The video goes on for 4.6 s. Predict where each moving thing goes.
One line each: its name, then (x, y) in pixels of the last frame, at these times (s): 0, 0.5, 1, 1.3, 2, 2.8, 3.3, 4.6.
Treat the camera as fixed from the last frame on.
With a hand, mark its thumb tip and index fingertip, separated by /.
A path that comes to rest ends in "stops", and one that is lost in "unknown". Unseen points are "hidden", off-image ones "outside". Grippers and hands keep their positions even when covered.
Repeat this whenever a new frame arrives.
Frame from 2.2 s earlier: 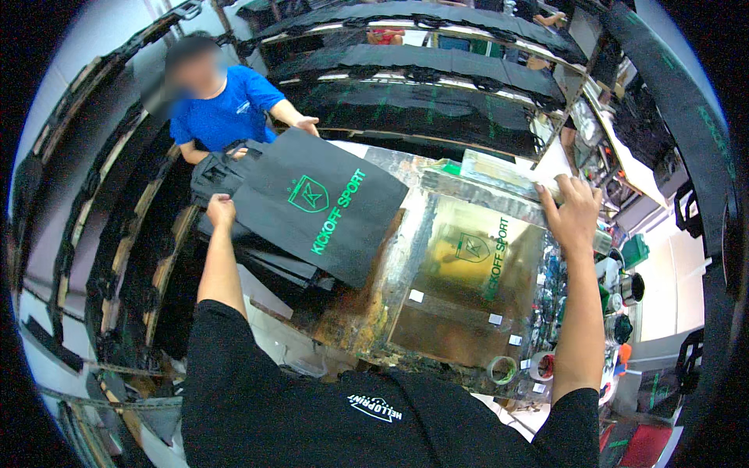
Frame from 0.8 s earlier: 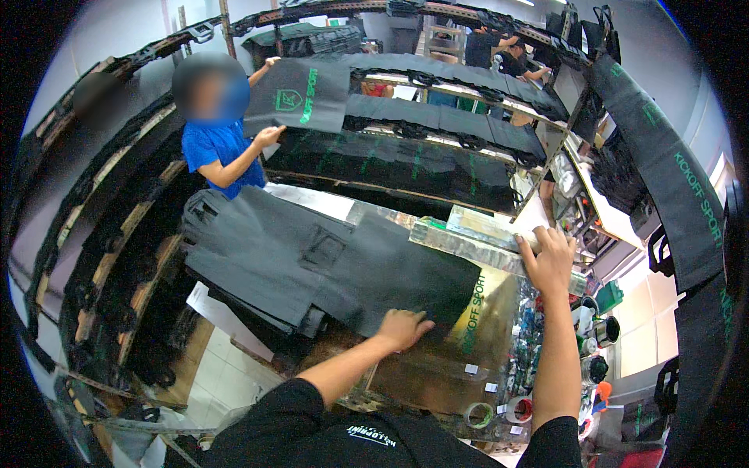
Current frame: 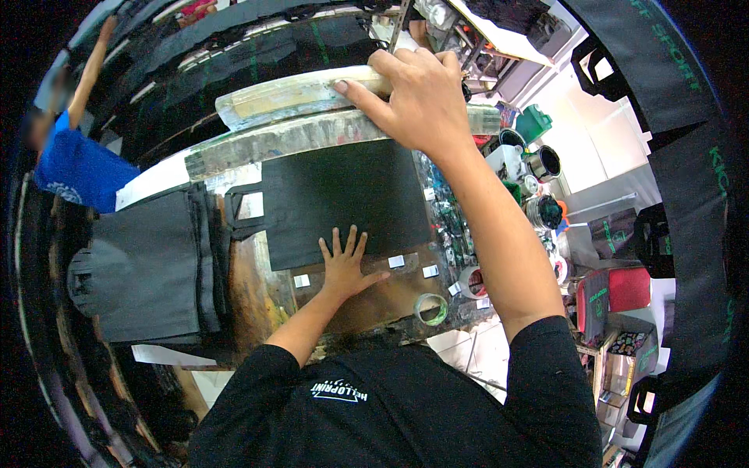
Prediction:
wooden squeegee: (314, 96) (310, 97) (341, 189) (349, 225) (339, 208) (315, 126) (319, 130) (352, 269)
green-inked printing screen frame: (334, 135) (330, 133) (339, 164) (340, 186) (343, 193) stops
black tote bag: (344, 204) (346, 203) (245, 217) stops
left hand: (385, 278)/(362, 234) (394, 282)/(369, 240) (224, 260)/(267, 231) (264, 280)/(298, 270) (270, 289)/(295, 287) (290, 277)/(300, 305) (307, 136)/(289, 132) (313, 297)/(280, 271)
right hand: (341, 93)/(379, 77) (345, 93)/(383, 80) (376, 199)/(387, 165) (393, 234)/(385, 207) (379, 211)/(368, 187) (348, 129)/(341, 107) (347, 128)/(340, 121) (383, 278)/(377, 262)

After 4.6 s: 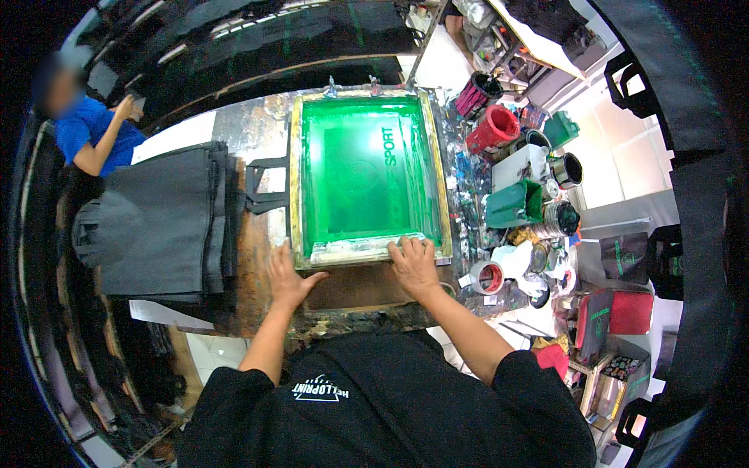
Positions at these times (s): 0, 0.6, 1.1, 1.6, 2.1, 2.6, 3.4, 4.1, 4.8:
wooden squeegee: (365, 248) (361, 221) (352, 87) (348, 51) (346, 52) (337, 70) (348, 73) (347, 79) (341, 65)
green-inked printing screen frame: (365, 175) (367, 165) (373, 129) (367, 99) (363, 95) (346, 101) (364, 95) (363, 107) (356, 99)
black tote bag: (268, 185) (268, 185) (268, 185) (366, 182) (266, 191) (187, 196) (99, 83) (99, 83) hidden
black tote bag: (161, 222) (161, 222) (161, 222) (161, 222) (161, 222) (161, 222) (161, 222) (148, 220) (301, 176)
left hand: (321, 272)/(292, 242) (299, 252)/(266, 225) (306, 219)/(266, 204) (306, 240)/(290, 233) (173, 190)/(168, 179) (136, 250)/(119, 252) (186, 272)/(174, 257) (162, 255)/(165, 255) (361, 228)/(351, 207)
right hand: (394, 262)/(391, 244) (384, 231)/(406, 200) (378, 89)/(421, 76) (375, 44)/(422, 45) (377, 45)/(419, 46) (386, 65)/(420, 59) (396, 71)/(428, 69) (391, 78)/(425, 75) (387, 61)/(421, 57)

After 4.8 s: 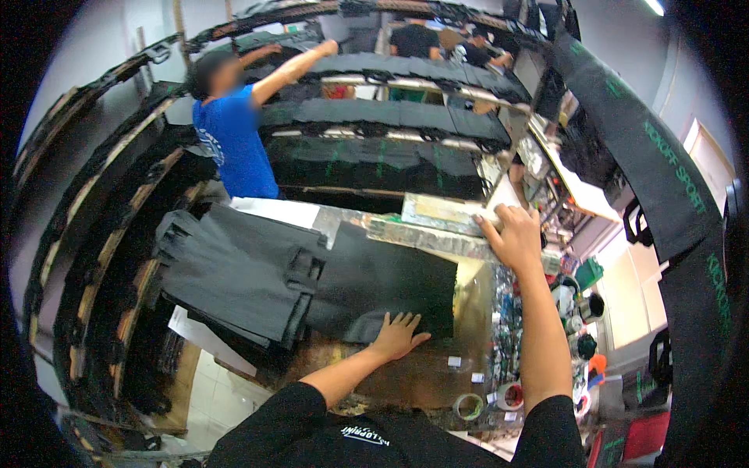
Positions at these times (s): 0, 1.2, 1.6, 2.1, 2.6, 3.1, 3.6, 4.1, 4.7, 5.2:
wooden squeegee: (452, 215) (456, 203) (440, 298) (424, 340) (426, 297) (430, 246) (430, 245) (428, 284) (418, 350) (417, 353)
green-inked printing screen frame: (451, 240) (461, 233) (446, 281) (439, 297) stops
black tote bag: (384, 287) (431, 304) (354, 282) stops
left hand: (422, 339)/(417, 322) (450, 385)/(445, 349) (342, 303)/(371, 312) (353, 335)/(374, 346) (351, 343)/(363, 357) (352, 349)/(355, 373) (426, 248)/(411, 237) (420, 287)/(403, 280) (412, 359)/(394, 347) (372, 367)/(358, 340)
right hand: (481, 221)/(500, 220) (481, 208)/(502, 206) (464, 314)/(478, 294) (452, 357)/(456, 333) (453, 311)/(454, 291) (451, 257)/(453, 236) (451, 253)/(449, 242) (451, 287)/(449, 281) (446, 359)/(443, 350) (442, 368)/(440, 351)

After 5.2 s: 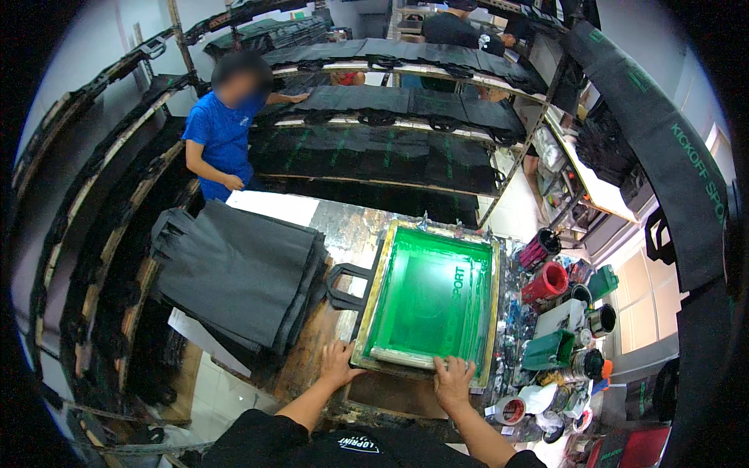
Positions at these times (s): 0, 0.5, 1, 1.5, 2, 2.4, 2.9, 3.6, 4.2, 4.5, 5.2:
wooden squeegee: (412, 359) (424, 348) (448, 243) (455, 223) (456, 222) (453, 229) (458, 235) (452, 232) (452, 214) (454, 217) (454, 211)
green-inked printing screen frame: (431, 298) (440, 295) (450, 258) (459, 250) (460, 250) (458, 252) (463, 255) (458, 257) (457, 243) stops
black tote bag: (350, 287) (350, 287) (350, 287) (430, 310) (393, 285) (265, 247) (251, 147) (251, 147) (251, 147) (251, 147) hidden
black tote bag: (236, 271) (236, 271) (236, 271) (236, 271) (236, 271) (236, 271) (236, 271) (238, 265) (384, 295) (433, 304) (430, 307)
left hand: (366, 370)/(352, 342) (372, 360)/(354, 327) (379, 325)/(348, 302) (375, 341)/(357, 330) (317, 219)/(317, 222) (214, 227)/(215, 226) (249, 305)/(230, 286) (244, 311)/(242, 301) (419, 352)/(411, 327) (418, 387)/(422, 348) (435, 396)/(429, 356)
right hand: (438, 375)/(436, 358) (449, 363)/(454, 343) (472, 258)/(495, 243) (479, 234)/(502, 228) (476, 232)/(500, 228) (478, 241)/(501, 230) (481, 246)/(503, 235) (476, 241)/(499, 234) (479, 223)/(502, 218) (474, 225)/(499, 218) (477, 219)/(501, 211)

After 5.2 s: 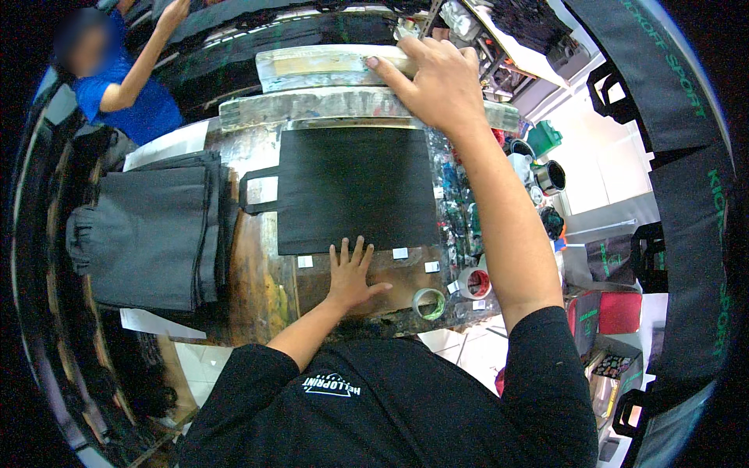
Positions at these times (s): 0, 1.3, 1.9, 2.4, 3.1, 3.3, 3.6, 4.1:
wooden squeegee: (342, 67) (356, 230) (343, 159) (336, 125) (340, 127) (339, 145) (346, 190) (353, 245)
green-inked printing screen frame: (363, 109) (354, 181) stops
black tote bag: (355, 191) (258, 191) stops
left hand: (390, 287)/(369, 245) (271, 258)/(299, 255) (268, 266)/(294, 268) (277, 267)/(304, 288) (330, 134)/(311, 129) (332, 151)/(311, 147) (338, 198)/(316, 192) (346, 259)/(325, 245)
right hand: (372, 67)/(404, 56) (396, 245)/(391, 218) (377, 167)/(372, 145) (367, 129)/(361, 105) (367, 133)/(362, 120) (370, 146)/(363, 137) (376, 189)/(371, 182) (387, 246)/(380, 236)

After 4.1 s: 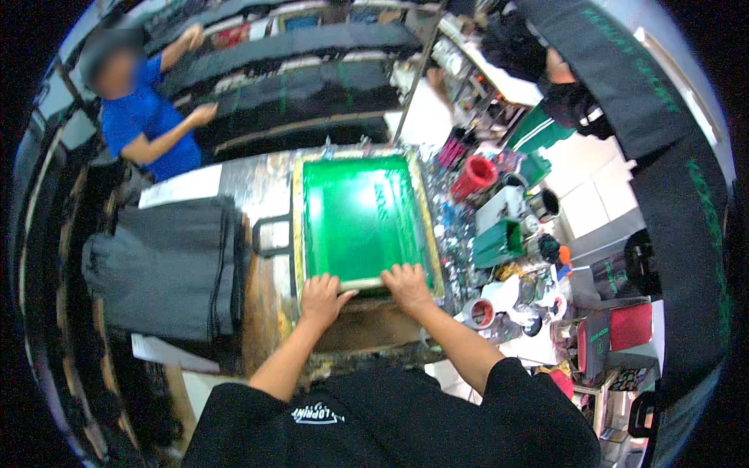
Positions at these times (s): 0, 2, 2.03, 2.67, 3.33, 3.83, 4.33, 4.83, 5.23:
wooden squeegee: (362, 283) (346, 112) (344, 110) (350, 126) (347, 132) (348, 133) (350, 131) (346, 128) (343, 118)
green-inked printing screen frame: (363, 222) (363, 151) (362, 149) (370, 158) (371, 160) (370, 162) (369, 158) (365, 161) (361, 154)
black tote bag: (273, 235) (357, 217) (352, 217) (203, 233) (309, 38) stops
black tote bag: (166, 271) (166, 271) (166, 271) (166, 271) (166, 271) (166, 271) (173, 260) (325, 239) (344, 231)
left hand: (355, 296)/(335, 284) (290, 226)/(286, 223) (284, 217)/(282, 214) (146, 269)/(145, 271) (204, 324)/(180, 305) (194, 316)/(184, 304) (200, 272)/(200, 283) (377, 303)/(361, 274) unknown
right hand: (393, 283)/(387, 275) (365, 110)/(402, 105) (365, 109)/(401, 104) (374, 123)/(404, 118) (371, 129)/(402, 125) (375, 129)/(403, 125) (376, 127)/(404, 122) (371, 123)/(403, 120) (371, 112)/(401, 108)

